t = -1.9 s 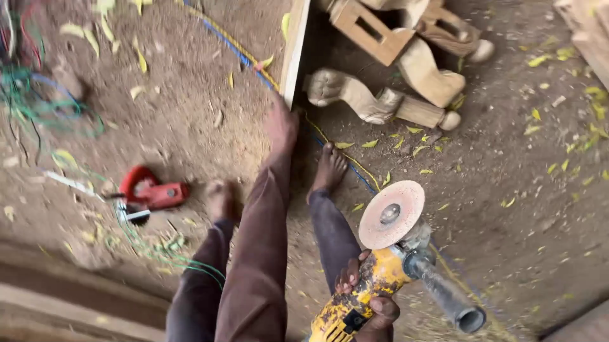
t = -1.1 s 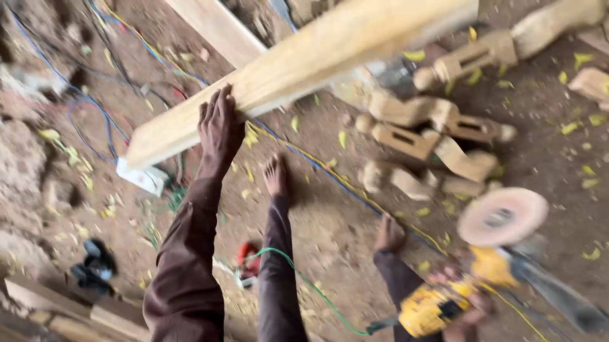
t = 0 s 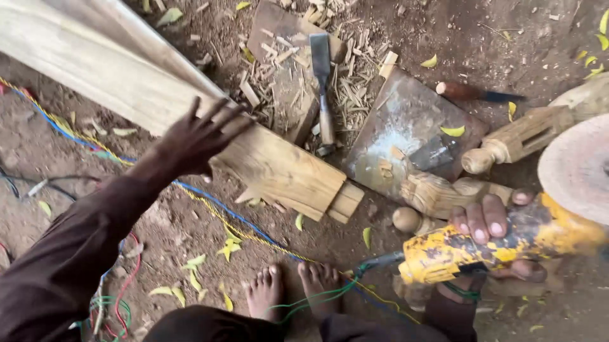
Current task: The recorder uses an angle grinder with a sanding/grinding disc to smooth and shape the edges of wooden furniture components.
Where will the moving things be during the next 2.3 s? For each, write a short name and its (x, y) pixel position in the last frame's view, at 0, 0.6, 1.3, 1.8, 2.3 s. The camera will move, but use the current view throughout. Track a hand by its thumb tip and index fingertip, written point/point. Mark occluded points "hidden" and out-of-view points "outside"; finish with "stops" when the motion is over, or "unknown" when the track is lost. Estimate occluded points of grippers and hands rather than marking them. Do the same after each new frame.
yellow angle grinder: (528, 231) (483, 243) (438, 228) (387, 223) (377, 215)
long pale wooden plank: (162, 95) (170, 130) stops
left hand: (217, 183)/(242, 111) (360, 310)/(377, 280) (329, 266)/(347, 255) (275, 114)/(265, 91) (273, 107)/(264, 89)
right hand: (309, 276)/(311, 269) (458, 269)/(455, 210) (435, 244)/(432, 206) (379, 256)/(386, 218) (369, 244)/(384, 206)

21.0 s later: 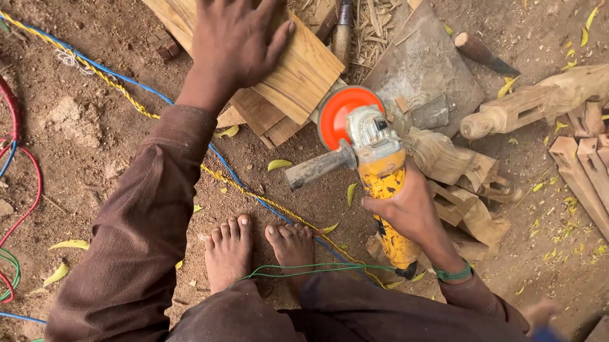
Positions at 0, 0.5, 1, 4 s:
yellow angle grinder: (381, 176) (390, 160) (408, 170) (404, 166)
right hand: (366, 200)/(379, 167) (372, 184)/(381, 152) (383, 194)/(395, 166) (381, 191)/(395, 162)

